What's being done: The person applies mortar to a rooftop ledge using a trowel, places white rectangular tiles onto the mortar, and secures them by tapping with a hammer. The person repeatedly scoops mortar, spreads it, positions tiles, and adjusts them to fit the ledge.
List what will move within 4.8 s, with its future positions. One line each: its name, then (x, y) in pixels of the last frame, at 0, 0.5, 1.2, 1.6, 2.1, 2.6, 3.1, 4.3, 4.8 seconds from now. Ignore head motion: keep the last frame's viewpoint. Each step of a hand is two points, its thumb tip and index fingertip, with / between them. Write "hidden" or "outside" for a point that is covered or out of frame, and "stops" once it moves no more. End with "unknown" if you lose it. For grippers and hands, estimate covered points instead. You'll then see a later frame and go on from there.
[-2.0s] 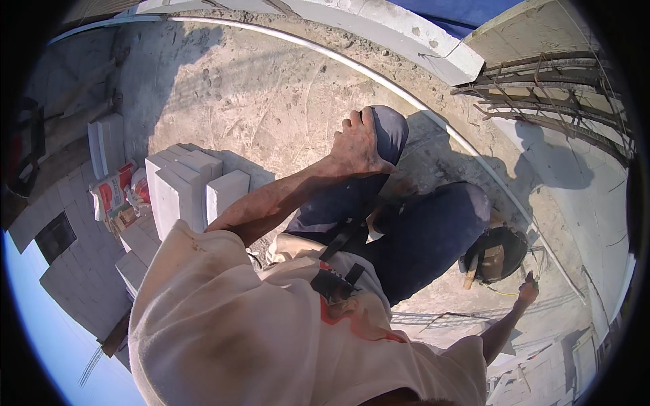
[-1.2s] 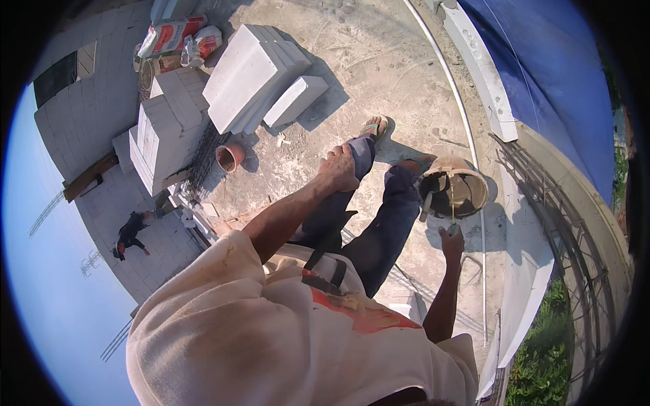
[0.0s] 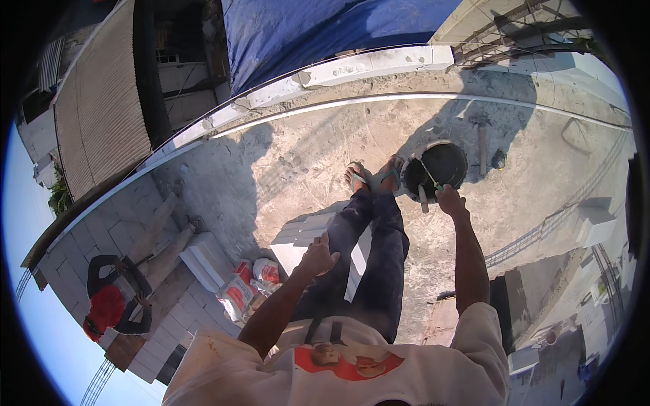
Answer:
wooden-handled trowel: (420, 190) (420, 190) (420, 173) (439, 179) (433, 172) (420, 157) (439, 64) (424, 157) (441, 170)
left hand: (338, 255)/(322, 231) (316, 223)/(297, 195) (282, 190)/(278, 174) (278, 197)/(275, 182) stops
right hand: (438, 192)/(444, 191) (433, 195)/(443, 195) (411, 204)/(413, 206) (422, 195)/(427, 198) (410, 182)/(411, 184) (393, 177)/(389, 180) (425, 90)/(431, 88) (402, 187)/(408, 190) (422, 196)/(429, 199)

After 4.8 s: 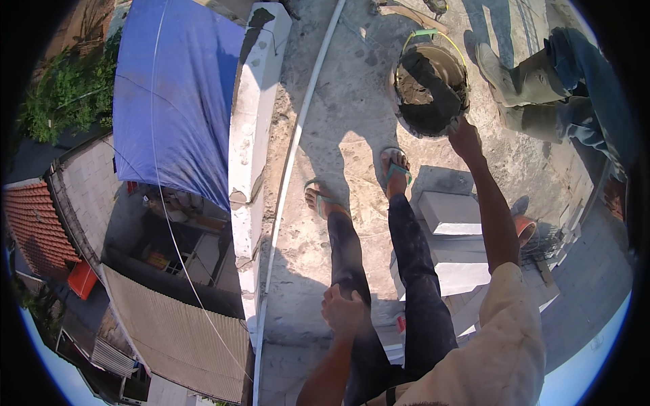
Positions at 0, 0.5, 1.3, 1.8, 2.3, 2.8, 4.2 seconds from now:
wooden-handled trowel: (441, 95) (432, 107) (301, 48) (290, 83) (281, 123) (278, 166) (345, 127)
left hand: (355, 293)/(337, 286) (357, 294)/(339, 286) (362, 295)/(343, 288) (362, 295)/(344, 288) (364, 296)/(344, 288) (364, 295)/(345, 287) (362, 310)/(348, 305)
right hand: (449, 123)/(456, 117) (427, 135)/(432, 139) (313, 82)/(317, 73) (313, 109)/(312, 94) (313, 140)/(306, 129) (316, 168)/(306, 158) (358, 162)/(355, 164)

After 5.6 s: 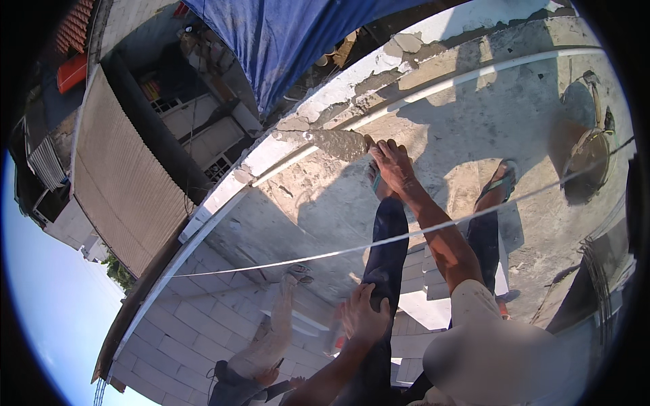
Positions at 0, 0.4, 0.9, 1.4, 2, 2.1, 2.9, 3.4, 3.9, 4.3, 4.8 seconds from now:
wooden-handled trowel: (339, 144) (479, 178) (571, 157) (576, 187) (344, 118) (339, 112) (359, 74) (566, 183) (579, 164) (560, 176) (417, 61)
left hand: (384, 301)/(372, 285) (386, 297)/(374, 284) (389, 296)/(378, 281) (393, 295)/(382, 281) (390, 293)/(378, 280) (389, 294)/(377, 281) (383, 292)/(373, 278) (388, 292)/(377, 277) stops
right hand: (380, 158)/(374, 144) (466, 218)/(470, 217) (567, 172)/(568, 176) (551, 212)/(549, 222) (400, 147)/(390, 120) (395, 134)/(380, 104) (401, 97)/(403, 99) (546, 208)/(546, 211) (566, 175)/(562, 182) (542, 213)/(541, 212) (468, 90)/(460, 66)

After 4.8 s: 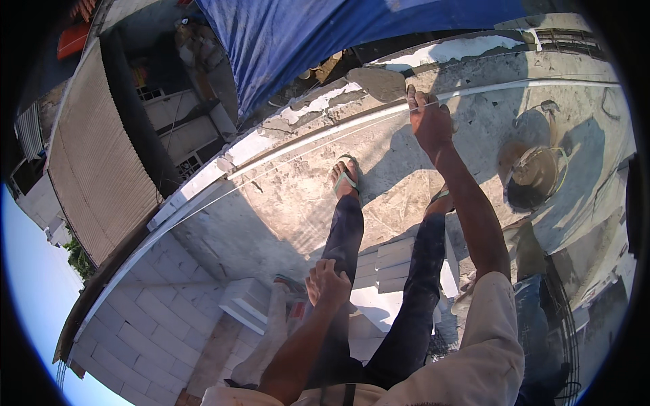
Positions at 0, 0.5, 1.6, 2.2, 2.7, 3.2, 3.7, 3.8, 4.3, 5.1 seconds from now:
wooden-handled trowel: (381, 84) (485, 145) (522, 183) stops
claw hammer: (552, 122) (552, 122) (552, 122) (552, 122) (552, 122) (552, 122) (552, 122) (552, 122) (551, 144) (556, 130)
white rectangular block: (449, 266) (449, 266) (449, 266) (460, 282) (509, 238) (536, 53) (521, 35) (518, 33) (509, 29) (503, 23)
left hand: (342, 273)/(333, 261) (339, 273)/(329, 261) (341, 257)/(330, 243) (423, 250)/(402, 231) (508, 276)/(497, 222) (521, 82)/(513, 39) (513, 53)/(502, 11) (511, 51)/(500, 8) (510, 49)/outside (499, 46)/outside
right hand: (419, 109)/(416, 91) (481, 184)/(483, 187) (447, 272)/(434, 280) (464, 301)/(452, 290) (497, 271)/(491, 236) (489, 282)/(494, 253) (510, 276)/(499, 252) (518, 271)/(506, 249) (551, 164)/(555, 159) (557, 150)/(552, 148)

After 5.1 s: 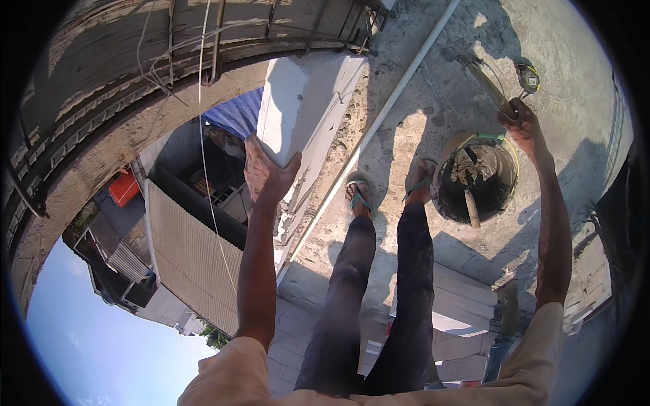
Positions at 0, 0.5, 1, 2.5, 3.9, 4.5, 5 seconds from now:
wooden-handled trowel: (467, 189) (467, 189) (467, 189) hidden (472, 186) (489, 185) (478, 222)
claw hammer: (487, 84) (402, 149) (347, 180) (348, 128) (401, 220) stops
white rectangular block: (295, 107) (300, 109) (305, 121) (300, 118) hidden hidden (282, 186)
left hand: (297, 155)/(254, 132) (302, 151)/(257, 120) (299, 161)/(281, 133) (303, 158)/(275, 134) (351, 308)/(335, 289) (366, 325)/(351, 311) (356, 321)/(346, 312)
right hand: (503, 113)/(502, 108) (395, 199)/(405, 189) (319, 199)/(348, 179) (356, 193)/(352, 169) (479, 177)/(495, 173) (501, 181)/(504, 173) (496, 224)/(503, 231)

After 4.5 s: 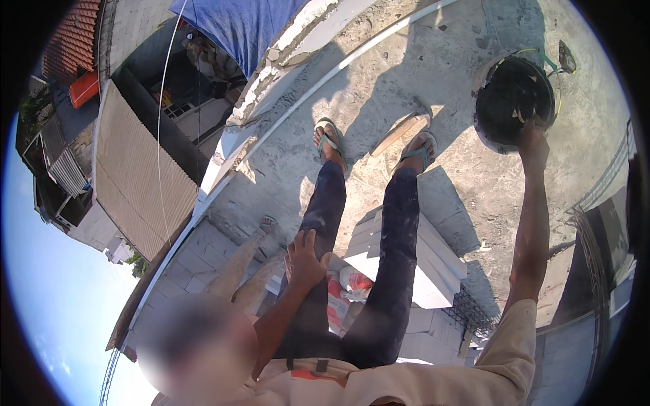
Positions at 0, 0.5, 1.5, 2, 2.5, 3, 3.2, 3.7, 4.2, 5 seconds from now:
wooden-handled trowel: (524, 110) (514, 136) (248, 115) (274, 123) (411, 139) (502, 91) (496, 98) (483, 101) (345, 32) (336, 2)
left hand: (325, 257)/(309, 232) (309, 251)/(298, 235) (305, 249)/(300, 238) (301, 249)/(295, 237) (302, 244)/(296, 233) (302, 237)/(295, 227) (300, 237)/(293, 225) (302, 222)/(296, 210) (298, 215)/(290, 205) (299, 217)/(293, 208)
right hand: (519, 125)/(521, 122) (509, 165)/(511, 177) (273, 115)/(265, 106) (298, 142)/(291, 130) (398, 171)/(406, 172) (510, 117)/(511, 118) (492, 113)/(490, 114) (477, 131)/(487, 133) (358, 59)/(374, 57) (367, 18)/(378, 33)

